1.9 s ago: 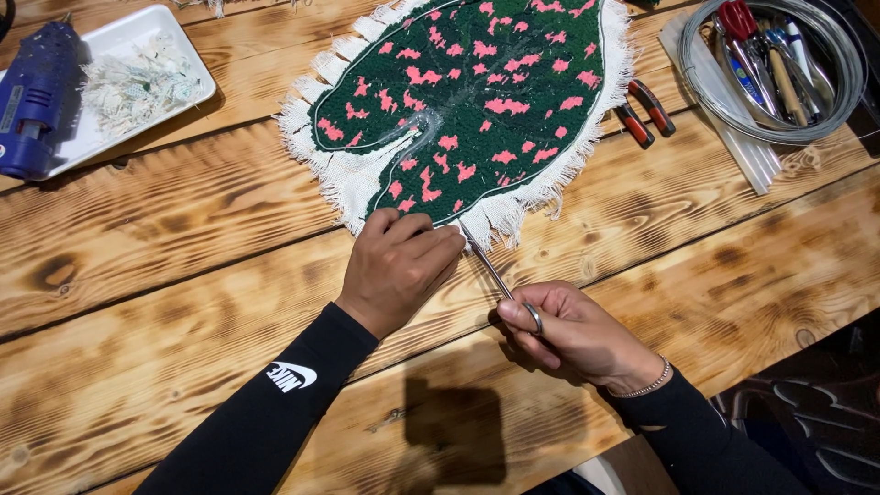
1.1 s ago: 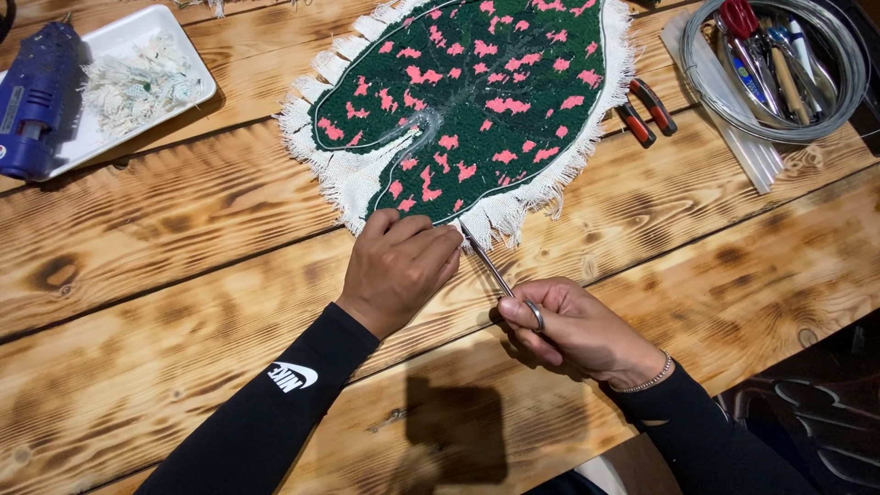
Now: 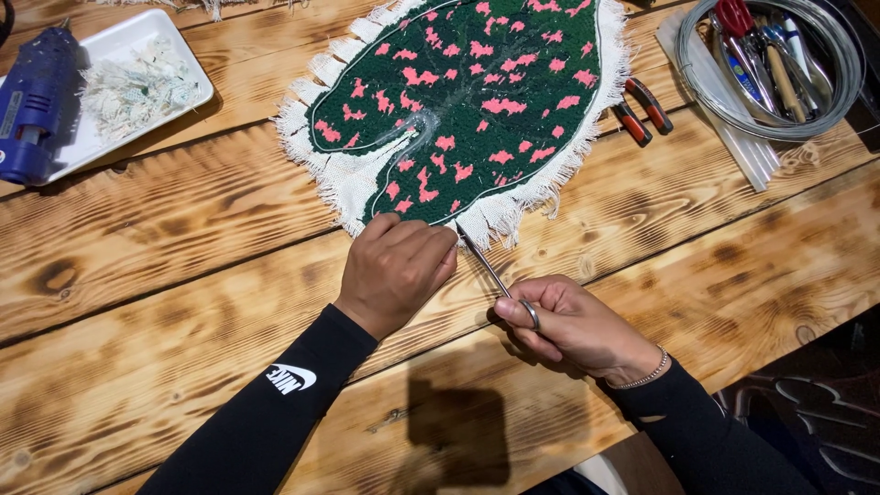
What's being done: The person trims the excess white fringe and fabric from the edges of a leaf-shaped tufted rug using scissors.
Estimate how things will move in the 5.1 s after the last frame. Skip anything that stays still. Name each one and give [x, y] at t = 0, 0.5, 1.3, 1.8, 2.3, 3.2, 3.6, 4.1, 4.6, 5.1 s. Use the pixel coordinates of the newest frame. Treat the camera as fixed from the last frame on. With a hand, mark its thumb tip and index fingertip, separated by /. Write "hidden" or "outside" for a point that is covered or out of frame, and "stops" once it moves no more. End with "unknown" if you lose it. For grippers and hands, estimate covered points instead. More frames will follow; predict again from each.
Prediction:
metal scissors: [499, 283] [507, 283] [494, 303] [502, 311] [497, 311] [494, 308] [488, 306] stops
left hand: [455, 246]/[447, 243] [452, 267]/[429, 234] [408, 259]/[414, 250] [433, 261]/[434, 257] [432, 261]/[438, 253] [436, 261]/[440, 253] [437, 262]/[441, 253] stops
right hand: [502, 299]/[517, 332] [512, 297]/[526, 335] [504, 321]/[517, 361] [512, 330]/[521, 366] [505, 327]/[514, 368] [500, 322]/[515, 369] [489, 318]/[507, 363] [483, 323]/[503, 367] [486, 322]/[508, 365] [487, 319]/[510, 363]

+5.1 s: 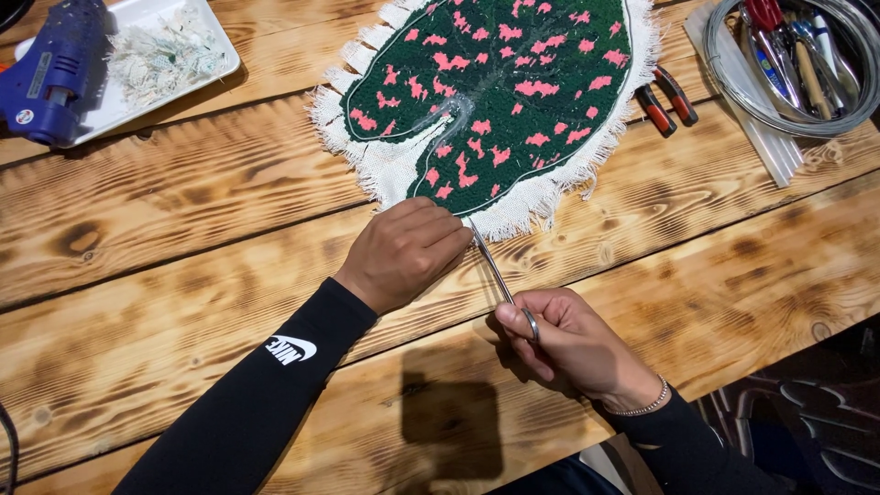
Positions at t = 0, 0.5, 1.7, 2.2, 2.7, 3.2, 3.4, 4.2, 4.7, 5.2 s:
metal scissors: [505, 289] [506, 290] [508, 288] [510, 285] [509, 286] [509, 285] [509, 285] [523, 286] [491, 299] [492, 302]
left hand: [462, 246]/[465, 234] [461, 249]/[464, 235] [458, 249]/[455, 239] [459, 246]/[453, 236] [457, 245]/[451, 237] [458, 242]/[450, 235] [458, 243]/[450, 236] [433, 264]/[428, 212] [436, 246]/[436, 235] [437, 247]/[435, 238]
right hand: [504, 302]/[526, 346] [507, 303]/[531, 347] [509, 304]/[534, 344] [512, 301]/[534, 340] [510, 304]/[525, 338] [513, 302]/[526, 340] [510, 301]/[525, 339] [531, 310]/[525, 348] [499, 324]/[491, 353] [505, 322]/[500, 358]

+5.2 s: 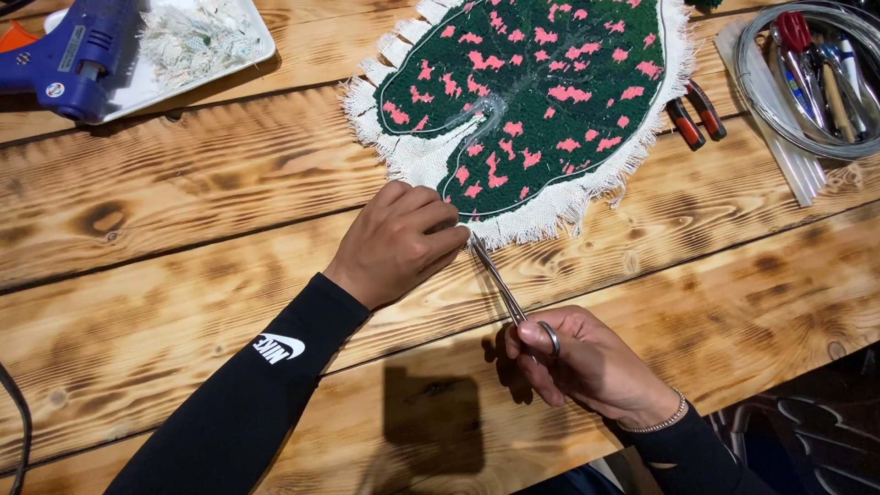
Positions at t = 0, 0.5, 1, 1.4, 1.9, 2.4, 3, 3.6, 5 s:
left hand: [460, 247]/[459, 237] [460, 249]/[461, 237] [464, 248]/[466, 233] [464, 248]/[463, 235] [464, 248]/[464, 234] [464, 250]/[464, 236] [465, 248]/[464, 236] [462, 239]/[459, 231] [454, 226]/[453, 217]
right hand: [525, 324]/[518, 360] [512, 324]/[502, 355] [497, 317]/[480, 354] [496, 317]/[510, 366] [491, 320]/[508, 362] [498, 313]/[515, 361] [498, 317]/[516, 360] [505, 313]/[517, 362] [511, 309]/[507, 348]

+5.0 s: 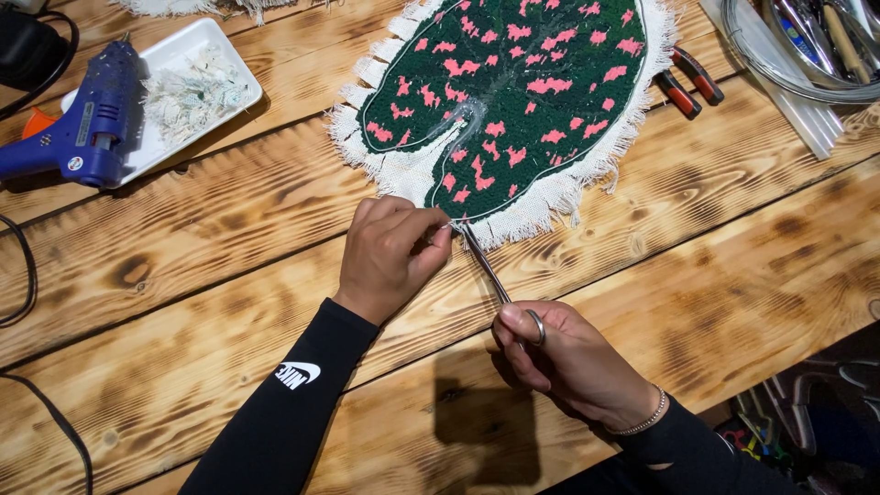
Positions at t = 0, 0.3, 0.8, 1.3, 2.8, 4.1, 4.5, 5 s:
metal scissors: [502, 293] [505, 292] [572, 238] [608, 109] [567, 341] [550, 334] stops
green and pink leaf rug with white fringe: [503, 91] [503, 90] [498, 98] [486, 108] [460, 115] stops
left hand: [444, 231]/[442, 222] [448, 235]/[441, 218] [409, 233]/[411, 218] [425, 258]/[422, 248] [486, 277]/[492, 268] [489, 276]/[497, 264] stops
right hand: [508, 306]/[508, 345] [511, 308]/[512, 348] [558, 268]/[554, 300] [584, 134]/[602, 147] [579, 361]/[597, 403] [551, 351]/[570, 396] [547, 351]/[564, 398] [554, 347]/[570, 391]

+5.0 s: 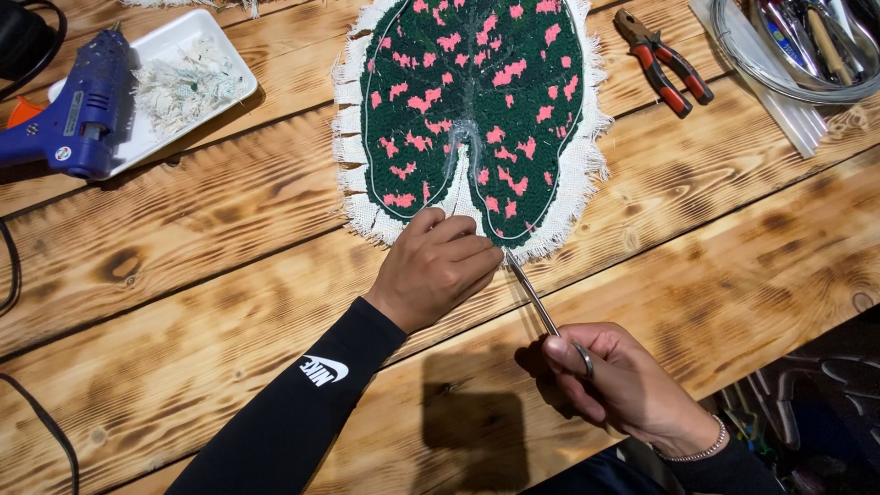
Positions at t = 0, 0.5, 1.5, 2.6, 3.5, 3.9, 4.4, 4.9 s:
metal scissors: [549, 322] [547, 323] [598, 94] [601, 21] [614, 172] [600, 94] [588, 96] [579, 88]
green and pink leaf rug with white fringe: [469, 103] [473, 101] [488, 107] [460, 75] [460, 94] [449, 94] [467, 113] [496, 132]
left hand: [497, 268]/[495, 257] [497, 269]/[495, 257] [386, 133]/[370, 115] [388, 143]/[393, 123] [508, 210]/[485, 195] [329, 113]/[295, 94] [364, 153]/[342, 119] [149, 144]/[129, 117]
right hand: [553, 336]/[569, 380] [550, 340]/[559, 384] [575, 135]/[595, 151] [580, 59]/[569, 70] [600, 215]/[594, 226] [573, 140]/[583, 149] [587, 146]/[589, 142] [602, 111]/[596, 86]

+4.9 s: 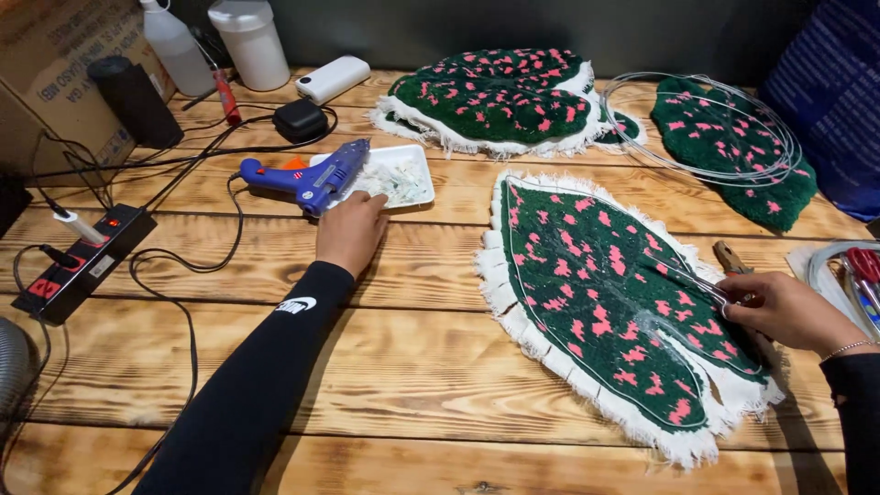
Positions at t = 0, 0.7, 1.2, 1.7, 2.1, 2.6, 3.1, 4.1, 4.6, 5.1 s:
metal scissors: [701, 286] [590, 259] [652, 265] [731, 380] [746, 399] [744, 394] [741, 386] [723, 386] stops
green and pink leaf rug with white fringe: [615, 296] [521, 308] [507, 305] [506, 305] [513, 305] [520, 304] [517, 303] stops
left hand: [386, 217]/[385, 200] [309, 207]/[311, 213] [505, 254]/[501, 252] [636, 351]/[628, 348] [643, 351]/[640, 352] [657, 356]/[656, 342] [648, 354]/[642, 356] [647, 355]/[656, 349] stops
right hand: [721, 312]/[718, 290] [619, 271]/[604, 254] [656, 299]/[657, 289] [755, 416]/[740, 420] [768, 429]/[779, 452] [766, 422]/[779, 446] [770, 409]/[796, 436] [749, 414]/[768, 439] [752, 410]/[786, 437] [749, 411]/[770, 436]

